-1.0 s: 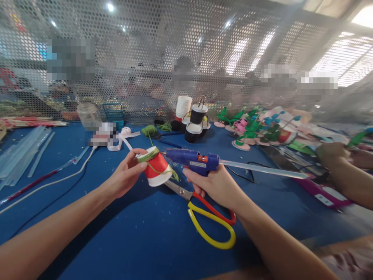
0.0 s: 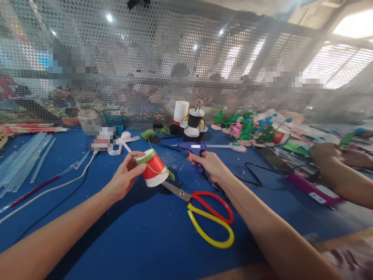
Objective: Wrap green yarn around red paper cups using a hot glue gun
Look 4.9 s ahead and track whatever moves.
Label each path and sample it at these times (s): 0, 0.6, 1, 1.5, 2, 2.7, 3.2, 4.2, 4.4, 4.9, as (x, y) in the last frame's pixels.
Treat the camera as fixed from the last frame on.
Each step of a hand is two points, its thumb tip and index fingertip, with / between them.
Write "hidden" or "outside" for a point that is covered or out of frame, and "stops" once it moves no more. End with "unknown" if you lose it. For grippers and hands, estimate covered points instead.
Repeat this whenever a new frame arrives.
red paper cup: (154, 169) (154, 169) (152, 168) (156, 173) (155, 173) (162, 183) (164, 188) (164, 189) (164, 191) (165, 193)
blue hot glue gun: (192, 149) (184, 158) stops
green yarn strand: (168, 173) (168, 170) (173, 162) (172, 166) (161, 167) (170, 172) stops
left hand: (146, 164)/(143, 157) (146, 163)/(143, 156) (145, 162)/(142, 155) (152, 167)/(149, 160) (153, 167)/(149, 159) (159, 177)/(157, 167) (159, 180)/(160, 170) (158, 180)/(160, 171) stops
right hand: (190, 154)/(191, 160) (169, 176)/(169, 169) (197, 160)/(194, 163) (187, 160)/(182, 163) (206, 149)/(201, 149) (175, 173)/(174, 176) (178, 171)/(177, 177) (179, 172)/(178, 178) (177, 172)/(178, 177) (174, 173)/(180, 178)

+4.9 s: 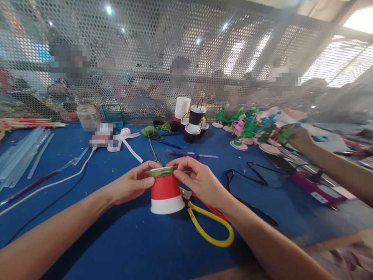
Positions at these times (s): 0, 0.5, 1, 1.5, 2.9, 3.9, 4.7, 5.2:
red paper cup: (165, 191) (161, 186) (160, 187) (158, 188) (155, 181) (150, 172) stops
blue hot glue gun: (186, 154) (186, 154) (186, 154) (186, 154) (188, 157) (186, 163) stops
green yarn strand: (172, 170) (168, 173) (168, 173) (165, 174) (166, 187) (161, 177) stops
left hand: (156, 180)/(162, 171) (169, 182)/(165, 170) (165, 178)/(164, 171) (164, 179)/(163, 172) (155, 176)/(155, 169) (146, 166)/(147, 158) stops
right hand: (175, 171)/(180, 176) (170, 173)/(172, 178) (171, 174)/(173, 180) (168, 176)/(171, 183) (191, 161)/(195, 162) (178, 174)/(186, 184) (178, 175)/(185, 185) (178, 173)/(188, 185)

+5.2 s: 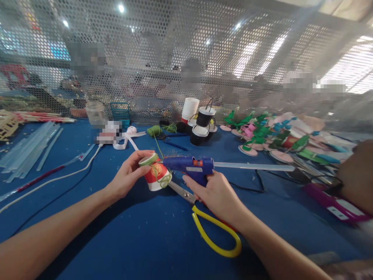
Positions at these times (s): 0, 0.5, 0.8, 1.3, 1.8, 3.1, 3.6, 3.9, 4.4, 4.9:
red paper cup: (156, 173) (155, 172) (155, 172) (156, 172) (156, 172) (155, 178) (164, 192) (165, 195) (168, 198) (161, 196)
blue hot glue gun: (191, 166) (192, 164) (189, 169) (192, 160) (193, 162) (205, 161) stops
green yarn strand: (165, 180) (165, 179) (165, 180) (165, 179) (165, 179) (163, 179) (174, 174) (174, 174) (175, 175) (175, 178)
left hand: (151, 166)/(153, 156) (151, 166)/(153, 156) (151, 166)/(153, 155) (150, 166)/(153, 156) (151, 166)/(152, 156) (156, 174)/(157, 160) (161, 181)/(166, 168) (161, 183)/(168, 169) (161, 184)/(169, 168) (157, 181)/(166, 165)
right hand: (185, 175)/(195, 188) (184, 175)/(191, 184) (181, 178)/(186, 187) (185, 171)/(192, 183) (184, 172)/(188, 181) (158, 184)/(165, 184) (176, 173)/(177, 178) (177, 175)/(178, 180) (177, 175)/(181, 179) (177, 181)/(183, 185)

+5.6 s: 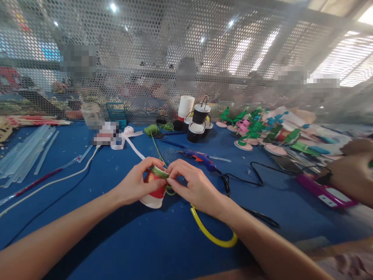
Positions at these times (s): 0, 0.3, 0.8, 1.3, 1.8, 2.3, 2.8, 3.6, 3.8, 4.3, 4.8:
red paper cup: (155, 187) (157, 187) (158, 187) (156, 184) (156, 185) (157, 185) (156, 182) (145, 166) (146, 168) (158, 193) (159, 195)
green yarn strand: (167, 177) (168, 177) (170, 182) (172, 175) (169, 164) (174, 161) (167, 170) (170, 171) (172, 165) (171, 167) (167, 179)
left hand: (166, 181)/(165, 172) (168, 179)/(164, 172) (164, 180)/(164, 173) (158, 176)/(158, 170) (161, 177)/(163, 170) (163, 177)/(166, 168) (160, 177)/(164, 162) (143, 155)/(149, 140) (147, 160)/(152, 145) (163, 183)/(168, 165) (167, 187)/(171, 168)
right hand: (172, 178)/(176, 186) (173, 178)/(176, 186) (171, 179)/(174, 184) (187, 177)/(178, 180) (177, 171)/(170, 171) (192, 158)/(184, 153) (194, 155)/(189, 146) (180, 181)/(182, 183) (182, 181)/(178, 176) (177, 174)/(172, 167) (171, 179)/(167, 179)

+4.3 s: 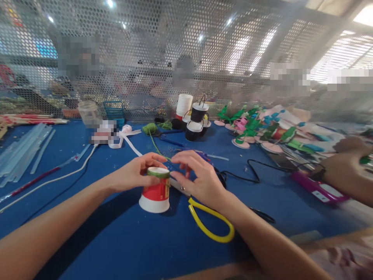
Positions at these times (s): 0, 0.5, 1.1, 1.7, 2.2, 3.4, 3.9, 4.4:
red paper cup: (156, 191) (157, 192) (151, 193) (164, 180) (166, 177) (164, 181) (157, 169) (156, 169)
green yarn strand: (168, 165) (165, 177) (163, 177) (167, 166) (165, 163) (164, 167) (169, 177) (166, 178)
left hand: (161, 181)/(166, 163) (164, 185)/(169, 166) (151, 187)/(166, 166) (159, 176)/(165, 157) (144, 150)/(141, 149) (166, 183)/(168, 165) (158, 173)/(159, 152) (159, 173)/(157, 154)
right hand: (174, 172)/(170, 165) (169, 176)/(164, 177) (172, 181)/(160, 161) (162, 188)/(163, 170) (165, 182)/(165, 167) (160, 190)/(164, 169) (176, 176)/(173, 183) (174, 182)/(167, 186)

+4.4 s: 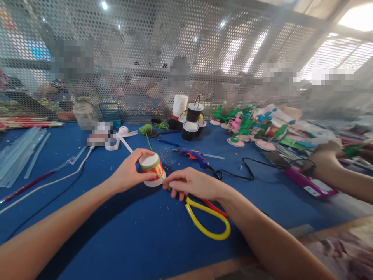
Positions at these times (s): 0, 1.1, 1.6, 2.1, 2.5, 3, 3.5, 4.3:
red paper cup: (153, 170) (138, 142) (160, 177) (157, 171) stops
blue hot glue gun: (194, 156) (194, 156) (193, 147) (190, 155) (182, 170) (182, 173) (187, 168) (185, 169)
green yarn strand: (163, 179) (144, 160) (162, 186) (163, 181) (164, 182) (164, 183) (164, 183) (162, 185)
scissors with red and yellow handles: (197, 204) (218, 208) stops
left hand: (156, 174)/(153, 155) (137, 142)/(128, 126) (161, 181)/(159, 161) (157, 171)/(153, 156) (158, 173)/(154, 158) (159, 174)/(154, 158) (158, 175)/(155, 157) (158, 177)/(156, 157)
right hand: (171, 182)/(164, 186) (192, 176)/(194, 172) (197, 156)/(196, 157) (182, 169)/(180, 172) (179, 178)/(180, 182) (180, 179)/(179, 179) (180, 175)/(180, 173) (181, 176)/(180, 178)

